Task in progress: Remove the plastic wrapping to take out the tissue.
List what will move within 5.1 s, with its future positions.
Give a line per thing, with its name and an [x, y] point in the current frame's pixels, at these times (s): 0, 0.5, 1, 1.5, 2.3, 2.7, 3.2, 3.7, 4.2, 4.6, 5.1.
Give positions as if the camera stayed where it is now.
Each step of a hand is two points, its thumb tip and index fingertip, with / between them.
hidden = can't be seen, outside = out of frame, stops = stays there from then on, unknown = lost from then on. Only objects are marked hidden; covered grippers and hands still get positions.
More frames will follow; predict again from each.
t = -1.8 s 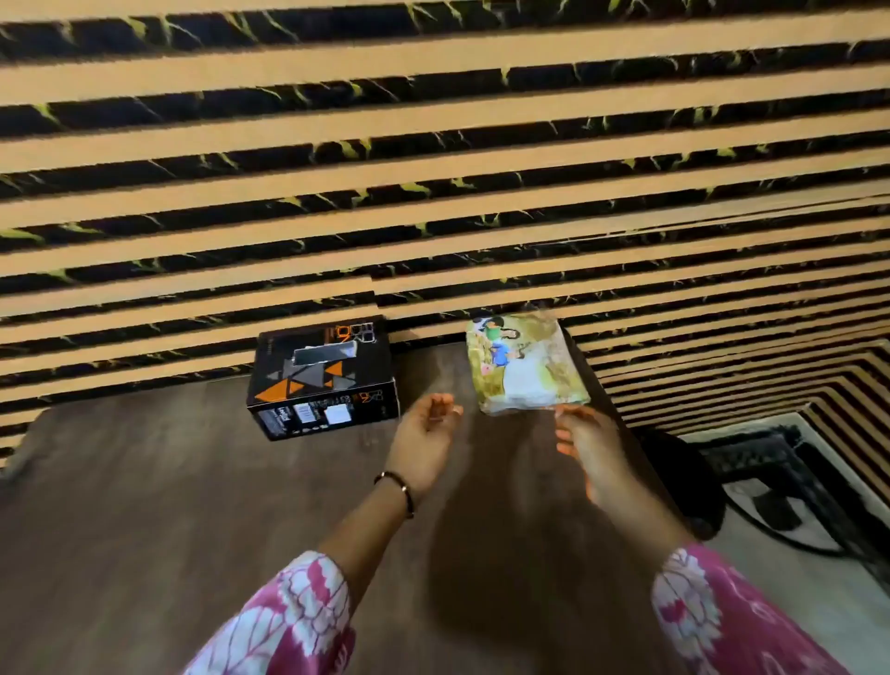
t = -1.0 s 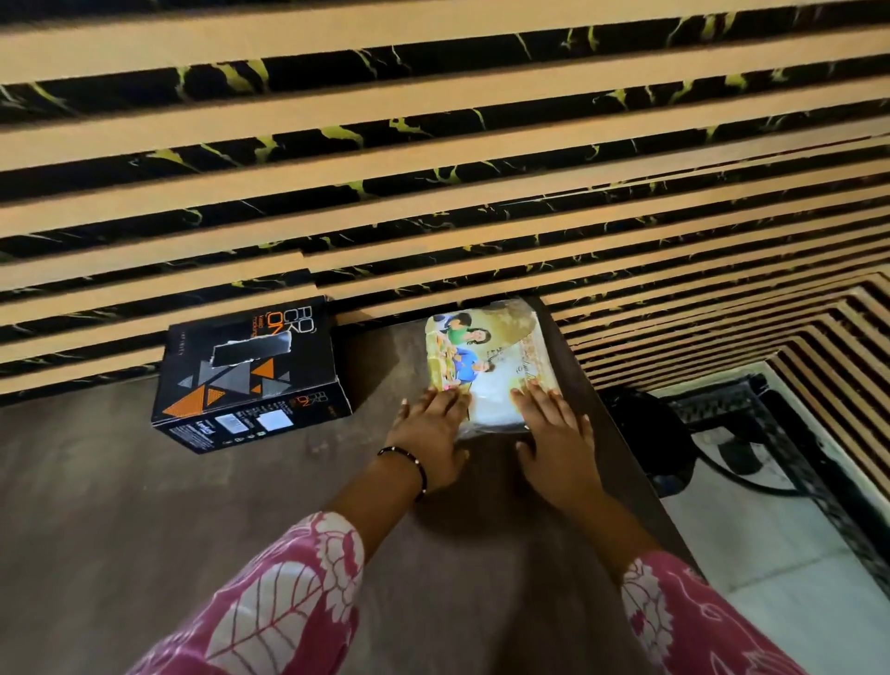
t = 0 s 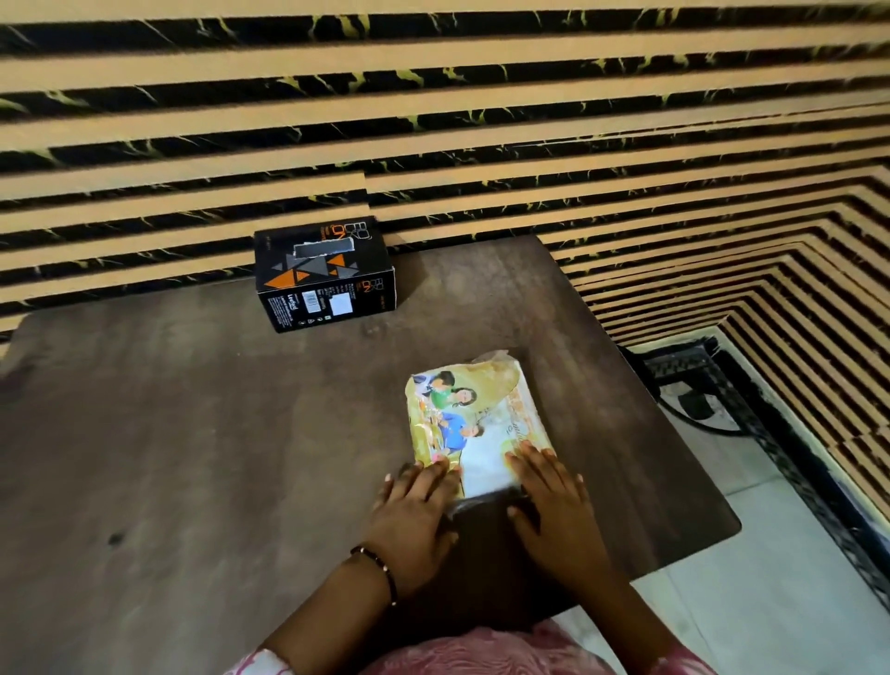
clear and yellow printed plastic wrapper: [474, 426] [478, 430] [484, 432] [486, 431] [487, 429] [475, 422] [463, 409] [470, 422] [456, 418] [475, 413] [481, 423]
stack of white tissues with orange border: [477, 430] [480, 433] [482, 435] [483, 432] [464, 425] [450, 402] [456, 399] [451, 409] [453, 412] [470, 411] [476, 420]
left hand: [457, 524]/[458, 457] [505, 453]/[451, 395] [501, 458]/[451, 397] [502, 462]/[452, 394] [508, 454]/[467, 396] [509, 447]/[477, 389] [509, 416]/[509, 396] [422, 423]/[412, 382] [424, 430]/[411, 388] [408, 430]/[399, 397] [467, 419]/[442, 377]
right hand: [507, 504]/[510, 448] [487, 415]/[473, 391] [480, 410]/[475, 414] [494, 444]/[503, 406] [554, 406]/[557, 376] [535, 437]/[555, 417] [529, 475]/[521, 474] [504, 433]/[495, 430] [465, 404]/[460, 407] [491, 410]/[487, 405] [493, 430]/[485, 429]

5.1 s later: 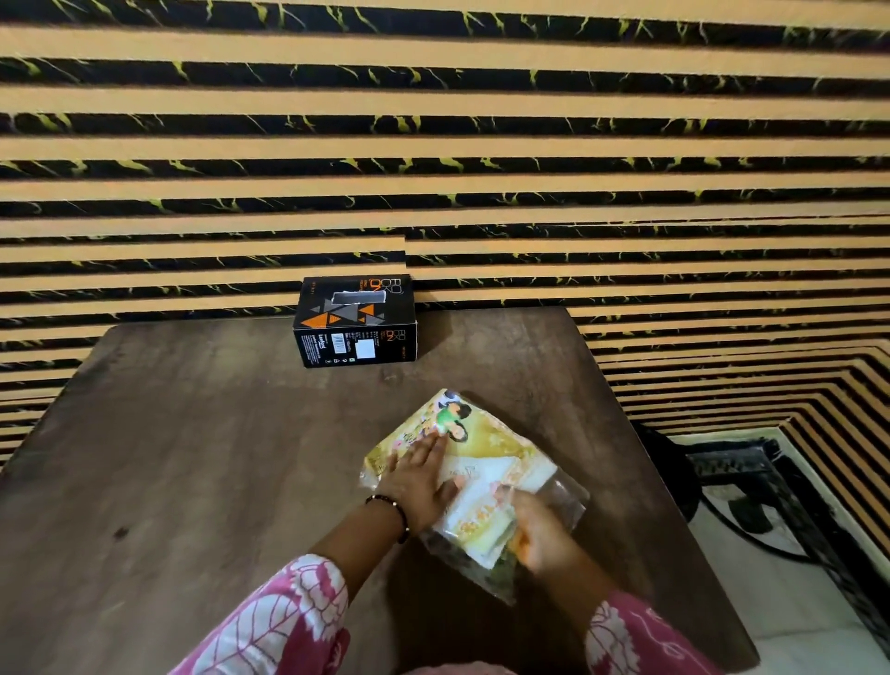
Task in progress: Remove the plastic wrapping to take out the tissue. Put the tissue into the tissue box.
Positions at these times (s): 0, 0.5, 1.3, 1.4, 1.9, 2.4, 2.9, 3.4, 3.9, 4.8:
clear and yellow printed plastic wrapper: [470, 482] [477, 491] [433, 477] [424, 480] [361, 476] [365, 481] [270, 503] [145, 521] [113, 521] [113, 521]
stack of white tissues with orange border: [470, 479] [506, 496] [614, 514] [623, 497] [593, 475] [572, 472] stops
left hand: [458, 475]/[443, 429] [443, 489]/[423, 455] [433, 495]/[417, 452] [439, 481]/[423, 434] [428, 503]/[396, 458] [388, 486]/[327, 446] [275, 538]/[249, 496] [177, 550]/[144, 523] [239, 433]/[227, 398] [327, 376]/[322, 326]
right hand: [484, 491]/[477, 490] [515, 505]/[518, 493] [634, 526]/[633, 512] [643, 507]/[638, 493] [589, 483]/[600, 477] [506, 524]/[498, 537] [381, 558]/[365, 510] [237, 581]/[225, 528] [311, 448]/[309, 429] [395, 356]/[410, 333]

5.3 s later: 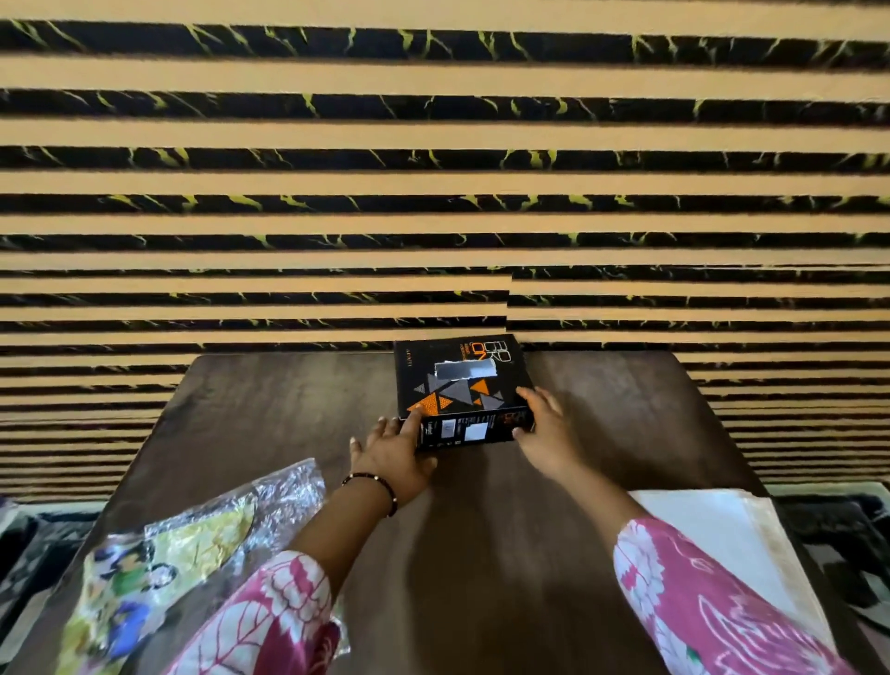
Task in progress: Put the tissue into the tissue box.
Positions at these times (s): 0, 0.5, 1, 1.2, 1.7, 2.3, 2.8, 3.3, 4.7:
black cardboard tissue box with orange triangles: [463, 388] [485, 496] [480, 556] [474, 554] [476, 552] [472, 549] [472, 549] [472, 550] [466, 546]
left hand: [433, 455]/[417, 397] [436, 597]/[411, 518] [483, 592]/[433, 529] [539, 548]/[505, 473] [540, 552]/[507, 480] [536, 547]/[505, 478] [539, 549]/[507, 476] [539, 549]/[506, 478] [571, 655]/[538, 499]
right hand: [518, 429]/[517, 385] [548, 583]/[554, 514] [580, 597]/[574, 541] [578, 585]/[562, 531] [572, 565]/[563, 536] [572, 554]/[564, 533] [625, 542]/[592, 494] [587, 616]/[575, 560] [537, 453]/[521, 476]

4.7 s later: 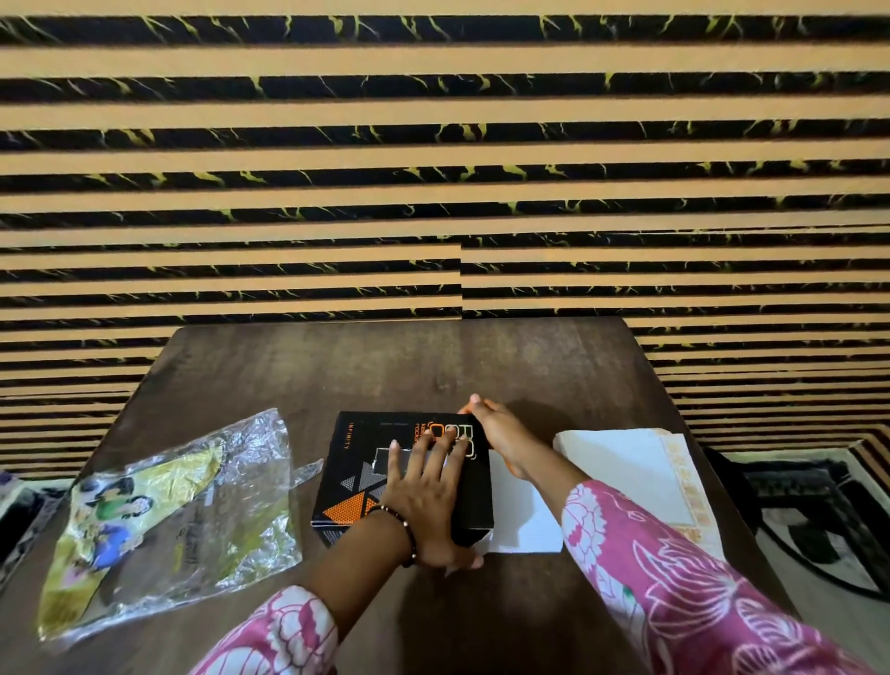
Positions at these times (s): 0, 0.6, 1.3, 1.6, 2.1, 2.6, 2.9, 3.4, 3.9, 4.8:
stack of white tissues with orange border: [638, 497] [638, 497] [638, 497] [638, 497] [624, 501] [637, 510] [693, 509] [740, 521] [694, 472] [681, 525]
black cardboard tissue box with orange triangles: [405, 476] [390, 491] [384, 491] [385, 491] [377, 492] stops
left hand: [483, 554]/[464, 431] [452, 562]/[492, 439] [447, 564]/[485, 447] [455, 575]/[485, 434] [610, 494]/[583, 479] [586, 495]/[559, 477] [646, 469]/[623, 471] [589, 438]/[619, 481] [602, 429]/[652, 488] [648, 476]/[656, 481]
right hand: [471, 396]/[456, 416] [488, 417]/[463, 432] [501, 547]/[519, 518] [558, 505]/[551, 480] [640, 496]/[676, 488] [662, 505]/[655, 487] [731, 510]/[693, 471] [794, 520]/[717, 479] [752, 458]/[708, 435] [728, 471]/[692, 477]

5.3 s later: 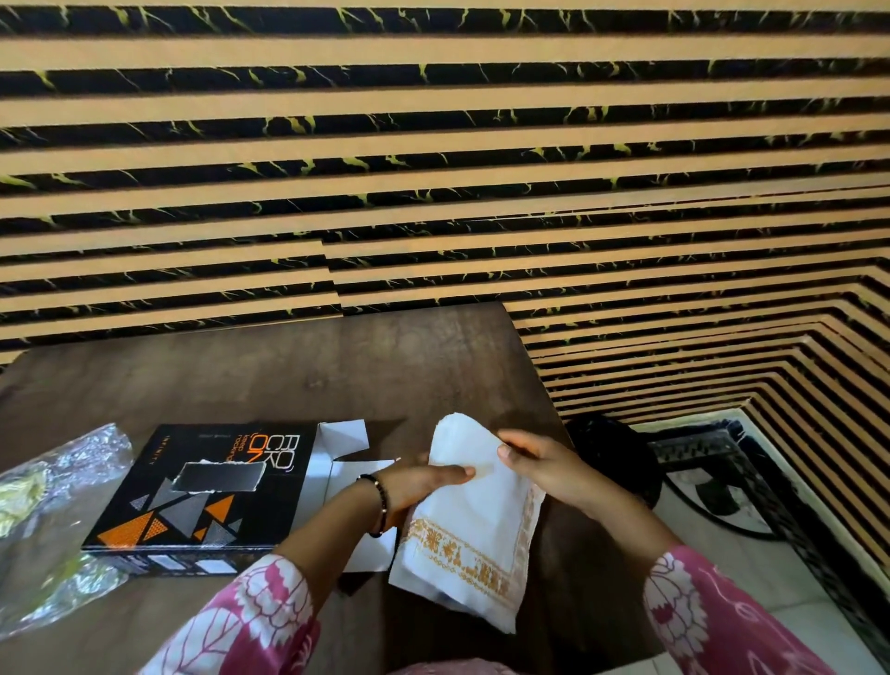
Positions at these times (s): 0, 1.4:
stack of white tissues with orange border: [470, 519] [467, 461]
left hand: [477, 475]/[478, 474] [439, 422]/[454, 433]
right hand: [493, 448]/[492, 431] [555, 432]/[490, 438]

